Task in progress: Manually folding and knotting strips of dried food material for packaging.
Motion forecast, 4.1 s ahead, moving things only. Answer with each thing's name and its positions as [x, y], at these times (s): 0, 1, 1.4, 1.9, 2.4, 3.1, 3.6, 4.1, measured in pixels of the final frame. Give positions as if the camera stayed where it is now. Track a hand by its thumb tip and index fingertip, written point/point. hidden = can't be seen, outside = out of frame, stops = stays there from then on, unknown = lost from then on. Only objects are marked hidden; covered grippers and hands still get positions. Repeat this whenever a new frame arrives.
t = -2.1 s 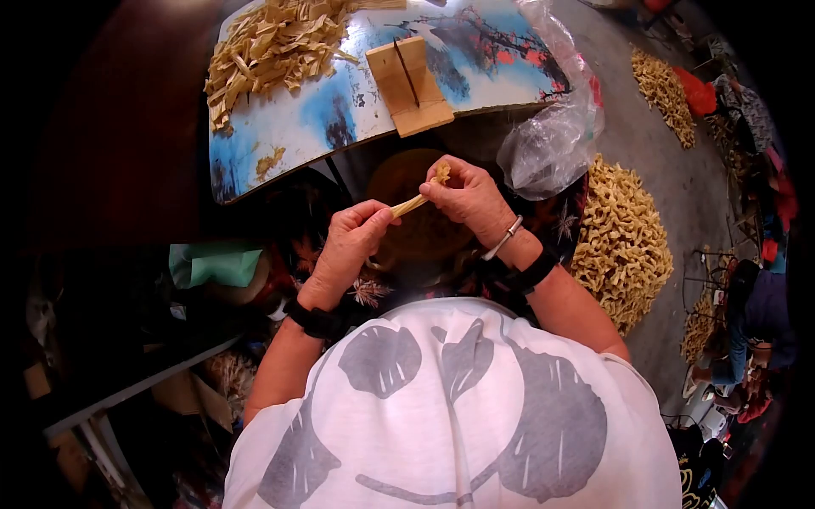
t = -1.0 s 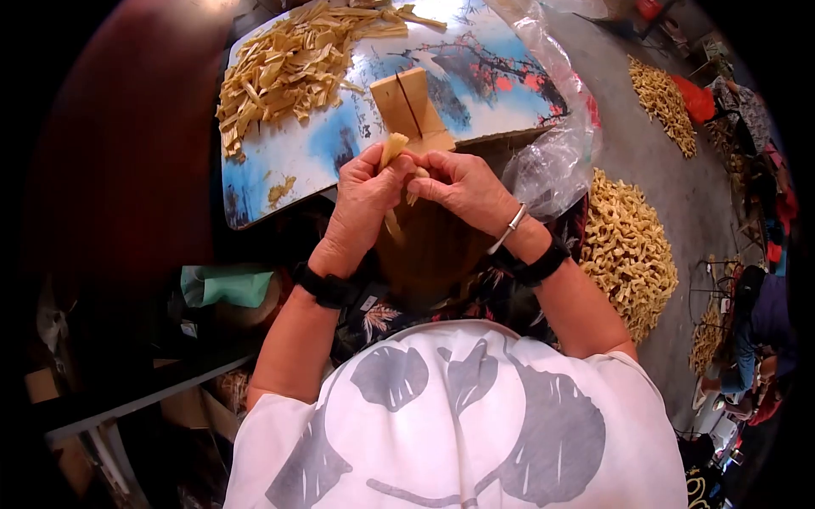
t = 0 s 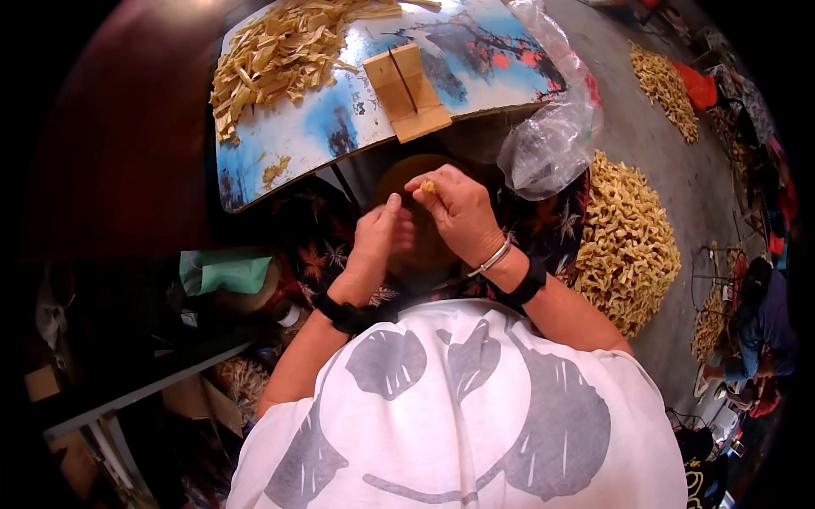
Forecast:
short pale yellow tofu skin strip: [428, 188] [427, 219] [418, 204] [403, 191] [428, 205] [405, 89] [371, 92] [420, 166]
left hand: [402, 204]/[411, 210] [417, 221]/[428, 198] [421, 217]/[414, 209] [394, 201]/[395, 190] [416, 222]/[422, 222] [386, 97]/[381, 96] [369, 92]/[374, 100] [412, 181]/[415, 178]
right hand: [417, 190]/[415, 187] [429, 208]/[426, 209] [422, 198]/[413, 205] [426, 210]/[423, 221] [421, 196]/[434, 189] [422, 72]/[428, 82] [434, 81]/[444, 82] [418, 171]/[414, 163]

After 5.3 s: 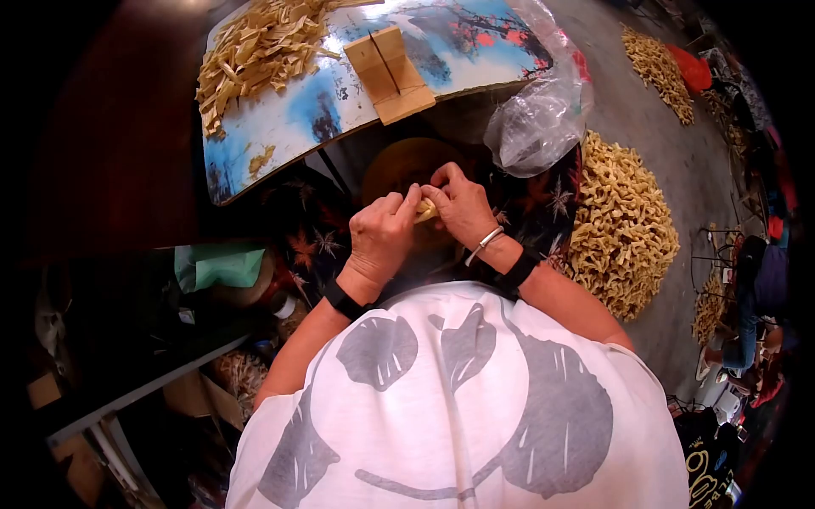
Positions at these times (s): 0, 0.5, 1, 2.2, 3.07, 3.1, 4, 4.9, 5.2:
short pale yellow tofu skin strip: [425, 209] [417, 203] [407, 191] [416, 183] [395, 88] [393, 80] [365, 60] [355, 62] [247, 48]
small tofu skin knot: hidden hidden hidden hidden hidden hidden [394, 68] [425, 70] [434, 71]
left hand: [407, 207]/[419, 190] [407, 202]/[414, 191] [398, 188]/[399, 191] [406, 205]/[413, 214] [377, 97]/[370, 96] [374, 87]/[367, 87] [382, 64]/[384, 64] [380, 58]/[377, 58] [261, 47]/[261, 39]
right hand: [427, 185]/[433, 190] [418, 196]/[418, 200] [414, 193]/[417, 199] [410, 180]/[417, 177] [408, 73]/[417, 83] [407, 63]/[418, 74] [393, 67]/[403, 78] [396, 65]/[400, 62] [435, 54]/[417, 63]

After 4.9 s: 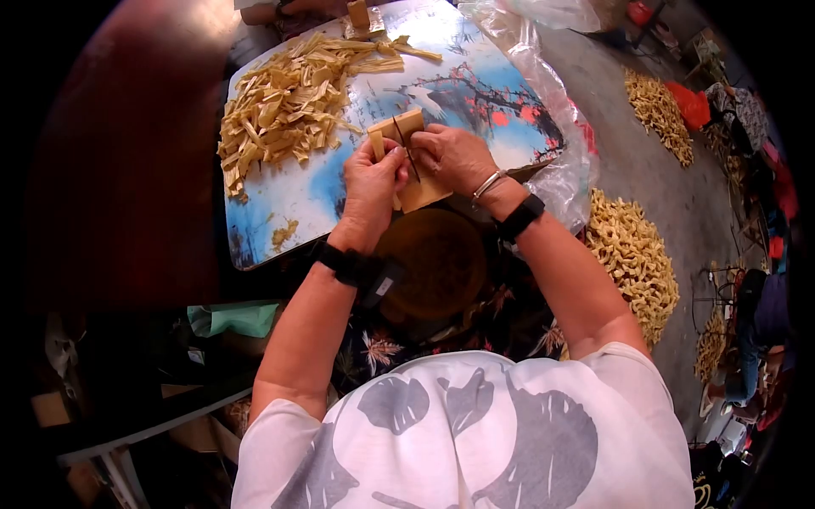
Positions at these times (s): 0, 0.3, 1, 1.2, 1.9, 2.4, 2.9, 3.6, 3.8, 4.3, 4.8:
short pale yellow tofu skin strip: [378, 148] [272, 119] [373, 278] [373, 280] [399, 285] [406, 290] [401, 296] [388, 298] [391, 297] hidden hidden
small tofu skin knot: [444, 162] [453, 162] [458, 246] [459, 271] [423, 274] [429, 287] [432, 271] [434, 274] hidden hidden hidden
left hand: [402, 145]/[399, 145] [286, 120]/[286, 111] [392, 275]/[402, 273] [384, 272]/[395, 272] [419, 287]/[425, 288] [427, 290]/[431, 295] [423, 292]/[425, 306] [369, 260]/[410, 266] [372, 268]/[408, 269] [255, 154]/[280, 143] [439, 231]/[452, 227]
right hand: [417, 150]/[420, 145] [455, 145]/[438, 152] [466, 237]/[448, 264] [467, 237]/[437, 259] [422, 276]/[415, 276] [429, 265]/[423, 275] [423, 287]/[423, 286] [433, 281]/[435, 271] [442, 278]/[445, 263] [606, 275]/[601, 271] [572, 316]/[571, 317]

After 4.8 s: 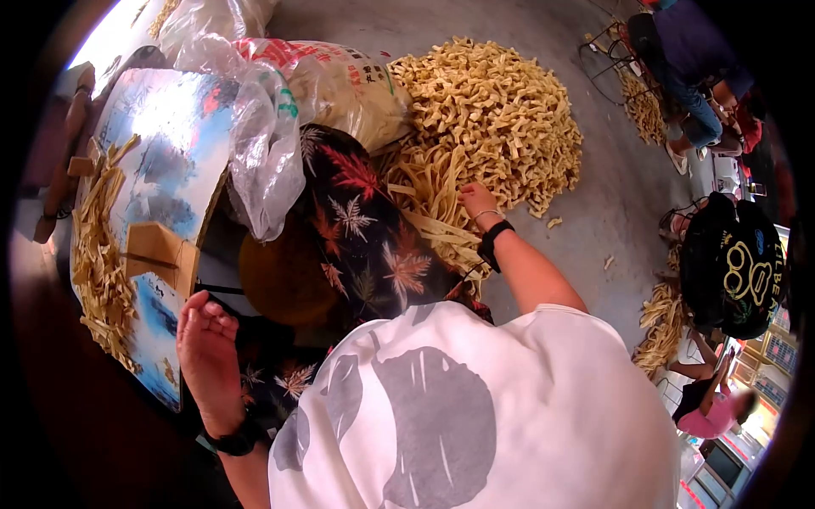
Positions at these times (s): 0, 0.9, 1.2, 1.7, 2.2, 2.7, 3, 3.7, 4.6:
long pale yellow tofu skin strip: hidden [594, 42] [688, 150] [122, 424] [219, 394] [232, 290] [280, 296] [264, 293] [268, 322]
left hand: [189, 314]/[201, 293] [222, 294]/[229, 274] [364, 270]/[300, 98] [140, 283]/[167, 266] [141, 405]/[135, 377] [224, 298]/[232, 290] [258, 312]/[260, 303] [216, 298]/[218, 287] [258, 318]/[274, 318]

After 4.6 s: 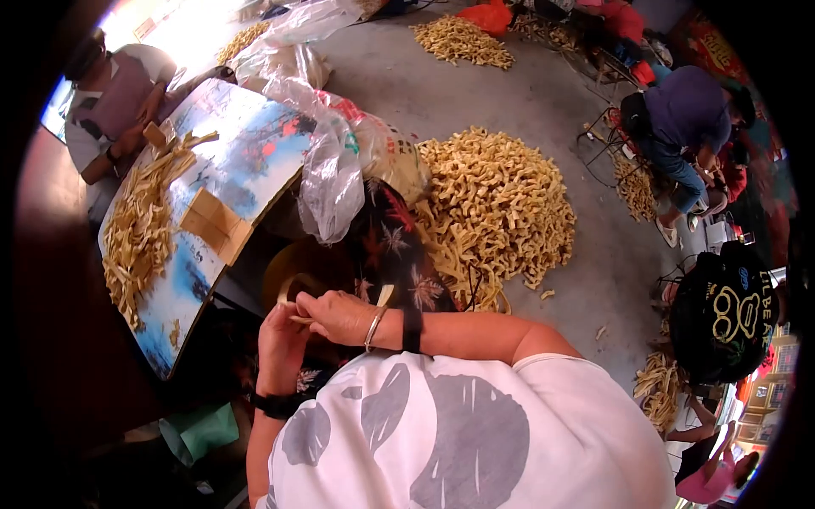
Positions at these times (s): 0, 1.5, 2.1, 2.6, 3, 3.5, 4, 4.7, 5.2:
long pale yellow tofu skin strip: [293, 305] [305, 318] [290, 318] [294, 319] [289, 299] [300, 306] [271, 303] [262, 299] [281, 312]
left hand: [283, 303]/[297, 307] [305, 328]/[304, 313] [286, 317]/[282, 317] [286, 316]/[279, 315] [279, 308]/[280, 304] [220, 313]/[223, 315] [264, 310]/[266, 304] [249, 314]/[257, 299] [286, 311]/[296, 311]
right hand: [311, 322]/[306, 310] [292, 312]/[291, 303] [284, 314]/[286, 310] [296, 321]/[299, 318] [291, 295]/[289, 296] [298, 292]/[306, 290] [276, 293]/[275, 295] [284, 293]/[283, 288] [269, 296]/[268, 289]

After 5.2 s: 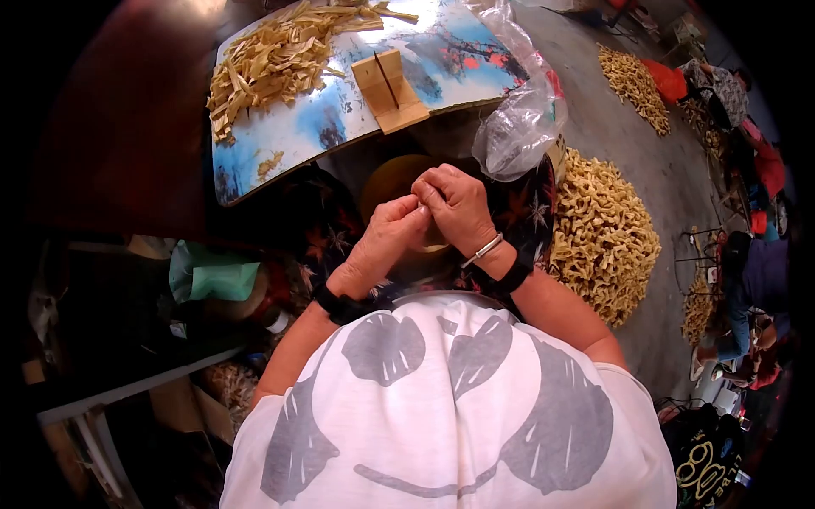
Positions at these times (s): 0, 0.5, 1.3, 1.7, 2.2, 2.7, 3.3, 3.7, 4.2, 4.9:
long pale yellow tofu skin strip: [422, 206] [416, 199] [382, 78] [367, 116] [406, 209] [434, 208] [416, 199] [414, 184] [399, 177] [412, 185]
left hand: [428, 208]/[435, 215] [406, 202]/[407, 217] [367, 79]/[369, 86] [363, 113]/[371, 109] [403, 189]/[419, 200] [414, 208]/[438, 186] [408, 192]/[421, 180] [408, 191]/[409, 187] [365, 165]/[369, 160] [421, 204]/[423, 186]
right hand: [420, 185]/[421, 178] [421, 184]/[425, 188] [400, 69]/[406, 68] [420, 121]/[419, 118] [410, 202]/[412, 197] [447, 180]/[437, 194] [424, 193]/[412, 198] [429, 179]/[418, 190] [427, 205]/[427, 207] [415, 181]/[417, 183]

